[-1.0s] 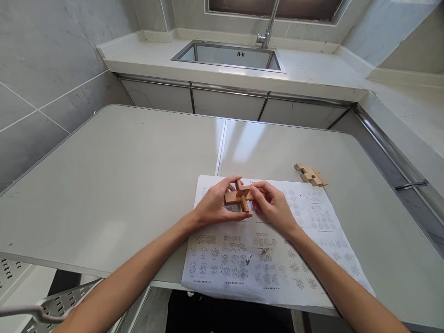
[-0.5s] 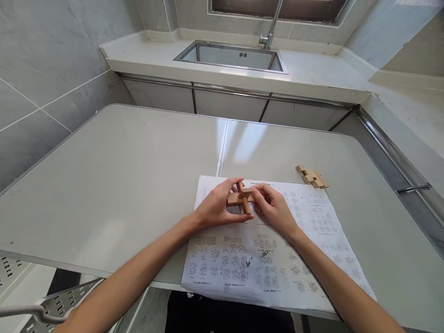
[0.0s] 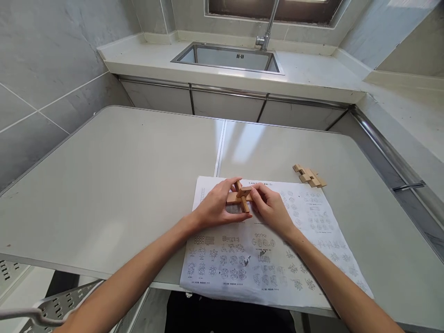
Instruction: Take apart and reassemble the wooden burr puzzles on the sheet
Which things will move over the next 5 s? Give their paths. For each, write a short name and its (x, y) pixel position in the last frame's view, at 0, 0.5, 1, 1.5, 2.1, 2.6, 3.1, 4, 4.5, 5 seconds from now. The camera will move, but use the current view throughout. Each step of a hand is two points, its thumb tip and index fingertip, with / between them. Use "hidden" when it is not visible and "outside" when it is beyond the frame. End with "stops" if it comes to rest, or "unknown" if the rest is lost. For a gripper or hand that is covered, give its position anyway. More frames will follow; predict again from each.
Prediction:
flat brown wooden slat with side notch: (239, 196) (239, 196) (239, 200) (246, 194) (252, 198) (254, 201) (247, 200) (250, 199) (241, 197) (240, 193)
flat brown wooden slat with center slot: (240, 192) (240, 192) (242, 197) (248, 203) (250, 209) (250, 209) (251, 210) (250, 211) (243, 196) (236, 185)
left hand: (250, 218)/(245, 182) (250, 218)/(245, 182) (248, 221)/(249, 185) (243, 208)/(249, 184) (245, 211)/(255, 190) (246, 213)/(257, 194) (246, 213)/(252, 188) (248, 214)/(253, 190) (247, 212)/(245, 179) (250, 217)/(244, 176)
right hand: (250, 188)/(247, 197) (250, 188)/(247, 198) (249, 190)/(249, 197) (252, 191)/(247, 191) (249, 217)/(240, 187) (243, 215)/(241, 189) (248, 214)/(242, 199) (246, 221)/(242, 189) (249, 196)/(242, 202) (243, 200)/(239, 197)

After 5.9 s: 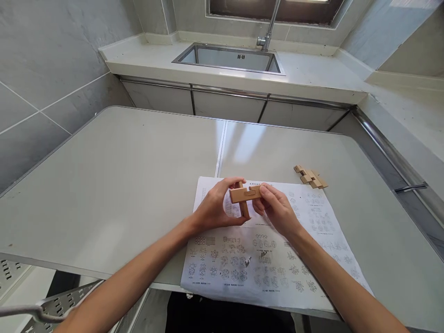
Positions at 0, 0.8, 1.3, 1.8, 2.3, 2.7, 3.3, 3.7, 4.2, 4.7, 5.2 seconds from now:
flat brown wooden slat with side notch: (246, 193) (256, 187) hidden hidden hidden hidden (243, 189) (243, 189) (245, 195) (243, 201) (245, 195)
flat brown wooden slat with narrow neck: (243, 208) (238, 194) (240, 195) (244, 201) (235, 195) (235, 188) (232, 184) (223, 182) (230, 187) (232, 197) (237, 186)
flat brown wooden slat with center slot: (239, 185) (241, 192) (243, 191) (246, 183) (250, 184) (246, 182) (257, 181) (251, 182) (250, 186) (250, 192) (248, 184)
left hand: (247, 218)/(246, 184) (244, 206)/(250, 186) (246, 205)/(244, 180) (249, 219)/(246, 182) (245, 196)/(248, 193) (242, 197)/(228, 207) (229, 189)/(225, 199) (222, 187)/(220, 192) (228, 192)/(225, 202) (230, 194)/(227, 204) (231, 193)/(228, 199)
right hand: (261, 187)/(261, 202) (253, 187)/(257, 196) (242, 207)/(242, 187) (249, 196)/(243, 187) (253, 194)/(246, 187) (253, 193)/(246, 186) (260, 183)/(260, 181) (258, 184)/(258, 184) (255, 187)/(254, 185) (248, 194)/(249, 184) (241, 203)/(236, 191)

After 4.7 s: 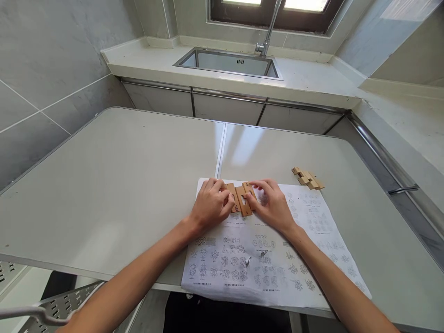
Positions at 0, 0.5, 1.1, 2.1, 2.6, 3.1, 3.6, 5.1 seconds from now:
flat brown wooden slat with side notch: (243, 201) (245, 195) (275, 185) (255, 204) (240, 217) (241, 224) (241, 214) (239, 209)
flat brown wooden slat with narrow neck: (233, 197) (238, 187) (270, 174) (242, 178) (227, 169) (223, 168) stops
flat brown wooden slat with center slot: (250, 192) (248, 185) hidden (254, 194) (237, 209) (240, 215) (238, 206) (231, 200)
pale notched wooden block: (300, 176) (300, 176) (300, 176) (251, 180) (235, 195) hidden hidden (212, 175)
pale notched wooden block: (308, 179) (308, 179) (308, 179) (257, 181) (240, 194) (228, 201) hidden (216, 186)
pale notched wooden block: (316, 182) (316, 182) (316, 182) hidden hidden (232, 197) hidden (226, 183)
left hand: (231, 195)/(227, 205) (231, 193)/(228, 199) (232, 196)/(228, 201) (235, 197)/(232, 190) (248, 222)/(245, 181) (240, 202)/(239, 182) (244, 220)/(245, 201) (201, 164)/(201, 163)
right hand: (248, 195)/(249, 185) (241, 204)/(236, 192) (268, 184)/(269, 180) (259, 183)/(256, 174) (245, 197)/(237, 185) (244, 198)/(238, 187) (252, 191)/(249, 189) (264, 187)/(257, 190)

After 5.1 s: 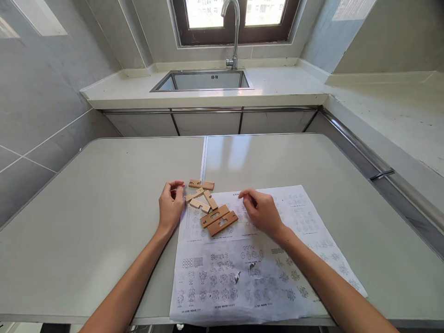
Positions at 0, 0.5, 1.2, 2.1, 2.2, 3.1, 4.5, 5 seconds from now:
pale notched wooden block: (195, 195) (195, 195) (195, 195) (195, 195) (195, 195) (194, 188) (203, 205) (204, 206)
pale notched wooden block: (210, 200) (210, 200) (210, 200) (210, 200) (210, 200) (209, 200) (218, 198) (223, 199)
left hand: (182, 186)/(183, 184) (184, 185)/(186, 185) (186, 190)/(188, 189) (191, 189)/(191, 189) (193, 190)/(191, 189) (195, 189)/(190, 186) (200, 189)/(202, 203) (221, 206)/(206, 214)
right hand: (246, 199)/(240, 202) (252, 197)/(246, 203) (251, 199)/(244, 203) (250, 200)/(243, 204) (250, 200)/(242, 204) (220, 224)/(207, 212) (236, 205)/(225, 196) (229, 210)/(226, 194)

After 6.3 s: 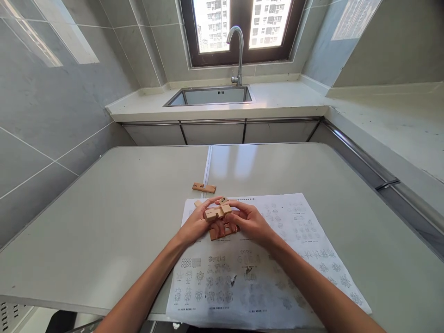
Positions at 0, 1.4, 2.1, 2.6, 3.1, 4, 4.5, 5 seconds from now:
pale notched wooden block: (214, 214) (228, 214) (224, 214) (225, 212) (226, 214) (193, 192) (209, 196) (211, 197)
pale notched wooden block: (198, 203) (198, 203) (198, 203) (198, 203) (198, 203) (198, 203) (211, 221) (218, 219)
pale notched wooden block: (225, 207) (234, 209) (221, 202) (223, 207) (221, 209) (191, 191) (207, 195) (210, 196)
left hand: (224, 215)/(224, 200) (235, 226)/(231, 198) (231, 221)/(225, 201) (232, 226)/(227, 200) (235, 231)/(229, 203) (202, 193)/(191, 186) (214, 199)/(211, 192) (219, 205)/(212, 190)
right hand: (226, 216)/(219, 209) (238, 198)/(239, 213) (231, 206)/(232, 211) (231, 208)/(236, 212) (231, 207)/(237, 211) (228, 208)/(230, 215) (219, 229)/(217, 213) (220, 225)/(216, 216)

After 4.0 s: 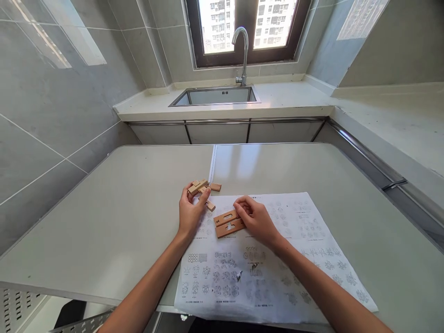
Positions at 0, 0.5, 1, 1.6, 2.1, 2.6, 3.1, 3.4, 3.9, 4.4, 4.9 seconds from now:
pale notched wooden block: (200, 188) (215, 192) (218, 193) (219, 195) (224, 200) (225, 200) (225, 201) (228, 206) (231, 206) (233, 213) (233, 213)
pale notched wooden block: (209, 204) (221, 213) (226, 212) (237, 199) (237, 199) (237, 199) (234, 197) (236, 201) stops
pale notched wooden block: (198, 187) (213, 190) (216, 192) (218, 193) (220, 197) (220, 197) (220, 196) (223, 200) (225, 206) stops
left hand: (209, 189)/(198, 182) (220, 195)/(216, 188) (226, 200)/(218, 186) (229, 203)/(219, 188) (232, 208)/(225, 192) (234, 208)/(226, 194) (235, 211)/(222, 190) (237, 217)/(227, 193) (241, 224)/(230, 198) (239, 224)/(233, 195) (240, 226)/(233, 195)
right hand: (234, 204)/(236, 210) (224, 224)/(222, 209) (226, 220)/(222, 211) (233, 211)/(235, 193) (236, 210)/(233, 197) (234, 212)/(232, 199) (237, 203)/(241, 189) (239, 197)/(231, 199) (237, 208)/(231, 200) (238, 203)/(237, 208) (237, 204)/(236, 209)

